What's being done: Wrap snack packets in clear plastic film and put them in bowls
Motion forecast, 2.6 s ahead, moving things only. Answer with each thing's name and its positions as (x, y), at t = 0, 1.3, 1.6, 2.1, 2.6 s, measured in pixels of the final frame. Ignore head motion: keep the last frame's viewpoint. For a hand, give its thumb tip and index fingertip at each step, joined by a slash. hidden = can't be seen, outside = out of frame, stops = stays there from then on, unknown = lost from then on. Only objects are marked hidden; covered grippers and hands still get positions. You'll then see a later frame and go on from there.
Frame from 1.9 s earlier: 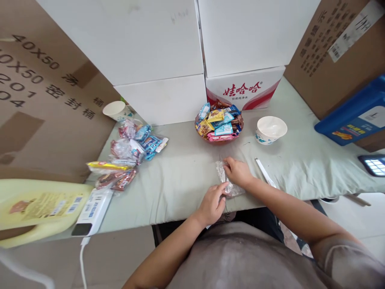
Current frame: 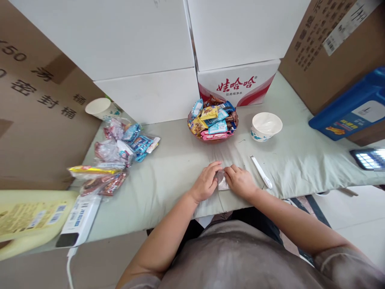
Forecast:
white paper bowl with blue pattern: (266, 127) (266, 127) (280, 121) (282, 72) (285, 69)
bowl heaped with colorful snack packets: (213, 120) (213, 120) (213, 120) (213, 120) (221, 122)
left hand: (217, 178)/(225, 169) (219, 178)/(222, 176) stops
right hand: (225, 173)/(225, 172) (254, 124)/(259, 127) (280, 130)/(277, 133) (272, 92)/(272, 87) (239, 138)/(240, 134)

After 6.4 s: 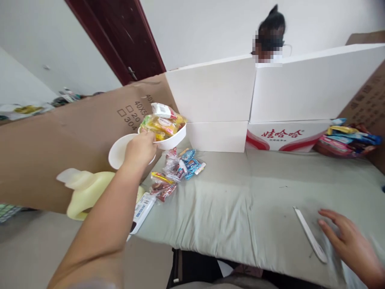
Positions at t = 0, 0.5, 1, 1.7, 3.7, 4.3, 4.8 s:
white square bowl: (168, 136) (247, 204) (256, 212) (256, 212) (231, 170) (244, 174) (245, 164)
white paper bowl with blue pattern: (122, 152) (205, 205) (200, 163) (282, 162) (274, 166) stops
bunch of film-wrapped yellow snack packets: (162, 126) (247, 196) (257, 209) (257, 209) (192, 197) (191, 203) (191, 203)
red and white snack packet: (162, 110) (257, 178) (261, 194) (261, 194) (185, 186) stops
clear plastic film: (162, 110) (257, 178) (261, 194) (261, 194) (185, 186) stops
left hand: (157, 144)/(156, 143) (228, 209)/(233, 212) (221, 179)/(230, 177) (265, 176)/(259, 164) (190, 186)/(181, 183) (229, 204)/(224, 191) (244, 191)/(241, 179)
right hand: (317, 221)/(315, 215) (283, 207)/(279, 198) (280, 205)/(288, 187) (301, 177)/(300, 178) (241, 175)/(250, 161) (262, 182)/(264, 177) (276, 186)/(281, 173)

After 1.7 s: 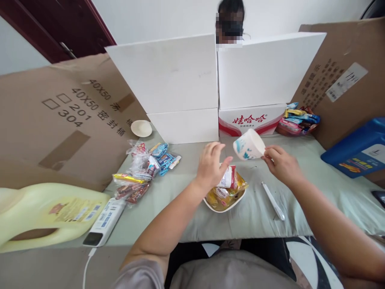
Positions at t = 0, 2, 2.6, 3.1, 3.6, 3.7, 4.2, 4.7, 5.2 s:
white utility knife: (273, 201) (273, 201) (273, 201) (273, 201) (273, 201) (273, 201) (267, 205) (271, 205) (253, 210)
white square bowl: (225, 195) (205, 159) (218, 162) (219, 151) stops
white paper bowl with blue pattern: (249, 146) (244, 150) (244, 150) (244, 150) (252, 152) stops
bunch of film-wrapped yellow snack packets: (225, 193) (168, 193) (165, 198) stops
red and white snack packet: (228, 178) (158, 183) (160, 185) (160, 185) (160, 185) (160, 185) (160, 182) (216, 194) (233, 210)
clear plastic film: (228, 178) (158, 183) (160, 185) (160, 185) (160, 185) (160, 185) (161, 181) (216, 192) (232, 208)
left hand: (233, 160)/(228, 149) (163, 183)/(153, 182) (203, 193)/(197, 181) (220, 178)/(216, 167) (220, 180)/(220, 174) (221, 181)/(220, 175) (167, 182)/(155, 178) (212, 205)/(215, 201) (229, 226)/(231, 219)
right hand: (263, 157)/(263, 158) (214, 163)/(222, 149) (233, 167)/(236, 162) (245, 168)/(250, 156) (255, 159)/(260, 151) (258, 167)/(262, 158) (267, 204)/(266, 195) (269, 204)/(265, 195) (256, 210)/(246, 203)

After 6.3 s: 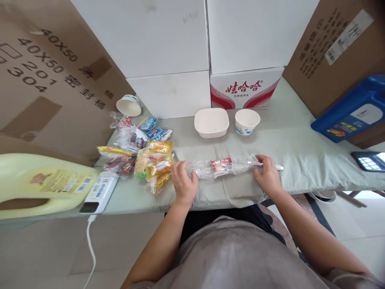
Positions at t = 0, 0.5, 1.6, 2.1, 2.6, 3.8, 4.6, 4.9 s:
red and white snack packet: (221, 166) (221, 166) (208, 118) stops
clear plastic film: (220, 168) (225, 177) (219, 173) (219, 182) (219, 180) (217, 188) (220, 185) (220, 181)
left hand: (195, 170)/(192, 162) (217, 193)/(218, 194) (226, 138)/(222, 131) (212, 170)/(211, 159) (204, 181)/(206, 178) (209, 174)/(210, 166) (215, 177)/(213, 161) (216, 171)/(212, 157)
right hand: (255, 164)/(253, 157) (237, 191)/(238, 190) (227, 167)/(225, 156) (228, 180)/(229, 167) (244, 189)/(239, 170) (224, 183)/(219, 172) (224, 186)/(227, 162) (230, 172)/(234, 155)

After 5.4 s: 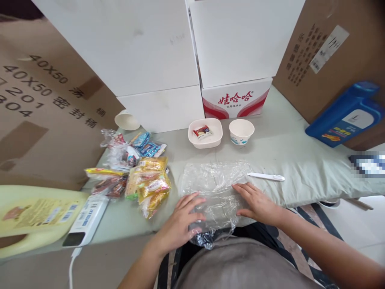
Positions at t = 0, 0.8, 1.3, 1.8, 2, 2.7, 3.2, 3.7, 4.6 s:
white utility knife: (266, 176) (266, 176) (266, 176) (266, 176) (288, 176) (281, 170) stops
clear plastic film: (215, 197) (216, 196) (218, 187) (219, 188) (221, 187) (219, 189) (221, 181) (223, 181) (230, 194)
left hand: (200, 228)/(204, 220) (196, 198)/(197, 202) (195, 184)/(193, 185) (224, 195)/(225, 184) (228, 199)/(228, 182) (194, 214)/(196, 204) (190, 183)/(192, 182) (218, 192)/(215, 177) (231, 220)/(239, 209)
right hand: (237, 211)/(230, 188) (234, 230)/(221, 202) (243, 178)/(241, 174) (243, 174)/(242, 168) (255, 164)/(255, 160) (245, 214)/(238, 191) (253, 176)/(251, 176) (227, 196)/(224, 176) (252, 209)/(244, 210)

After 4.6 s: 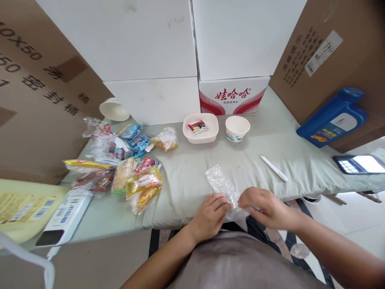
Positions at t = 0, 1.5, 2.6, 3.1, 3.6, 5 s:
white utility knife: (274, 168) (274, 168) (274, 168) (274, 168) (274, 168) (236, 170)
clear plastic film: (224, 189) (227, 190) (216, 182) (245, 113) hidden hidden
film-wrapped yellow snack packet: (165, 140) (165, 140) (165, 140) (165, 140) (165, 140) (210, 174)
left hand: (224, 214)/(232, 204) (222, 191)/(225, 187) (213, 186)/(217, 183) (213, 182)/(216, 183) (212, 182)/(216, 179) (203, 185)/(204, 173)
right hand: (246, 203)/(238, 204) (234, 209)/(225, 208) (222, 189)/(215, 177) (241, 125)/(237, 124) (233, 131)/(233, 132) (243, 173)/(236, 170)

